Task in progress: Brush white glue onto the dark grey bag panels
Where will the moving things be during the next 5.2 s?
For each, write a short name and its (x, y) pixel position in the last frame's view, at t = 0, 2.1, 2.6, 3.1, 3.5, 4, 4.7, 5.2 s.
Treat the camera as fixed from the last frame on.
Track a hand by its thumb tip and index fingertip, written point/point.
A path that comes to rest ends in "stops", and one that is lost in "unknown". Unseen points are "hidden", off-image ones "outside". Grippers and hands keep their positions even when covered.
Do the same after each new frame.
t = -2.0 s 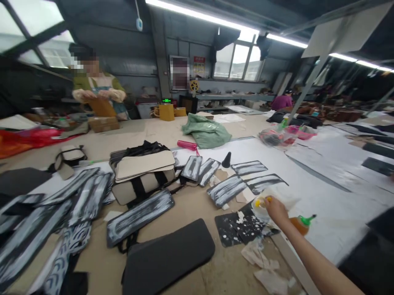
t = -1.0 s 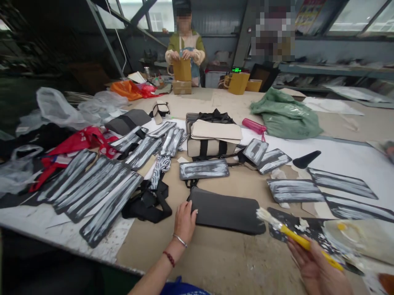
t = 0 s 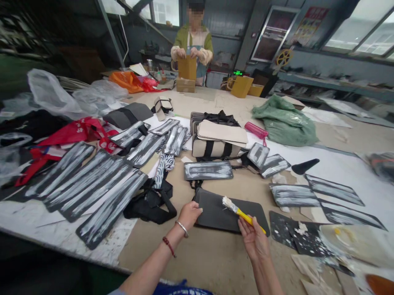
yellow-handled glue brush: (243, 215) (297, 253) (260, 237) (234, 218) (213, 227) (240, 231) (282, 232) (290, 233)
right hand: (253, 216)/(249, 217) (309, 255)/(302, 252) (259, 245)/(254, 234) (238, 227)/(234, 218) (215, 234)/(209, 224) (250, 235)/(245, 230) (290, 234)/(284, 232) (299, 233)/(292, 230)

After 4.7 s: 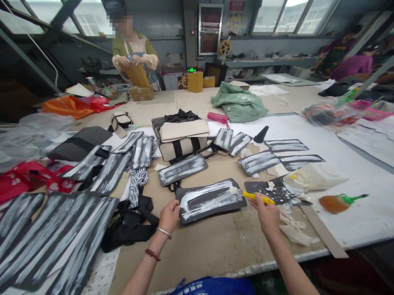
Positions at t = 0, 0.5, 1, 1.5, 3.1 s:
yellow-handled glue brush: (250, 196) (253, 194) (223, 214) (204, 222) (213, 205)
dark grey bag panel: (211, 201) (209, 204) (200, 214) (132, 251) (118, 241)
left hand: (178, 207)/(181, 207) (178, 213)/(179, 211) (170, 230)/(171, 229) outside (184, 215)/(175, 203)
right hand: (254, 195)/(253, 195) (257, 191)/(255, 191) (225, 214)/(225, 210) (208, 222)/(210, 216) (221, 200)/(220, 200)

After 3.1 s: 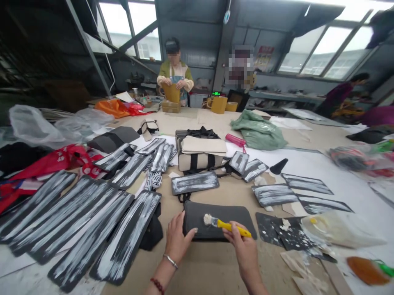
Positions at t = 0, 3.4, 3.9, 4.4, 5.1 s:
yellow-handled glue brush: (224, 225) (319, 223) (359, 241) (363, 263) (211, 217)
right hand: (234, 222)/(231, 222) (326, 222)/(322, 222) (368, 240)/(356, 240) (369, 262)/(358, 261) (215, 214)/(217, 214)

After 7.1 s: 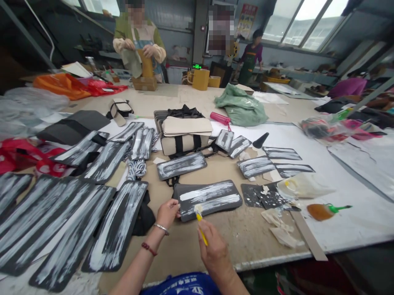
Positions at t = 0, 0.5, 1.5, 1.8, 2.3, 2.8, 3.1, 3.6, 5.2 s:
yellow-handled glue brush: (201, 223) (199, 206) (230, 203) (194, 211) (221, 214) (252, 205) (247, 195) (219, 200) hidden
dark grey bag panel: (210, 200) (211, 200) (210, 199) (210, 199) (209, 199) (209, 200) (208, 202) (211, 202) (180, 141)
left hand: (181, 206)/(179, 206) (181, 205)/(178, 206) (180, 205)/(179, 205) (179, 206)/(179, 206) (180, 206)/(179, 206) (181, 206)/(179, 206) (182, 208)/(179, 208) (183, 209)/(180, 210) (165, 141)/(161, 141)
right hand: (202, 233)/(196, 222) (203, 209)/(201, 205) (233, 205)/(233, 201) (203, 211)/(201, 209) (226, 216)/(224, 213) (260, 205)/(257, 205) (255, 196)/(250, 195) (224, 198)/(219, 196) unknown

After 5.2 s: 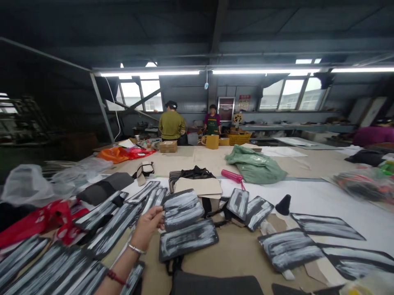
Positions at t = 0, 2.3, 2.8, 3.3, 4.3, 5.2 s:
dark grey bag panel: (183, 209) (194, 186) stops
dark grey bag panel: (217, 286) (217, 286) (217, 286) (217, 286) (217, 286) outside

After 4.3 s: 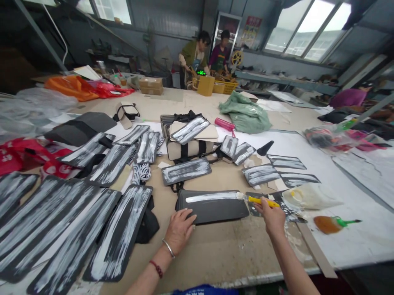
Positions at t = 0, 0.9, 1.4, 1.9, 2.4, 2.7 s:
yellow-handled glue brush: (256, 201) (247, 216) (261, 216) (212, 230) (198, 212) (193, 226)
left hand: (190, 223)/(196, 215) (184, 216)/(190, 214) (184, 219)/(190, 214) (181, 216)/(187, 208) (185, 222)/(181, 208) (184, 223)/(184, 211)
right hand: (261, 194)/(259, 199) (255, 214)/(252, 214) (259, 221)/(255, 215) (213, 242)/(207, 232) (200, 221)/(193, 213) (199, 239)/(188, 234)

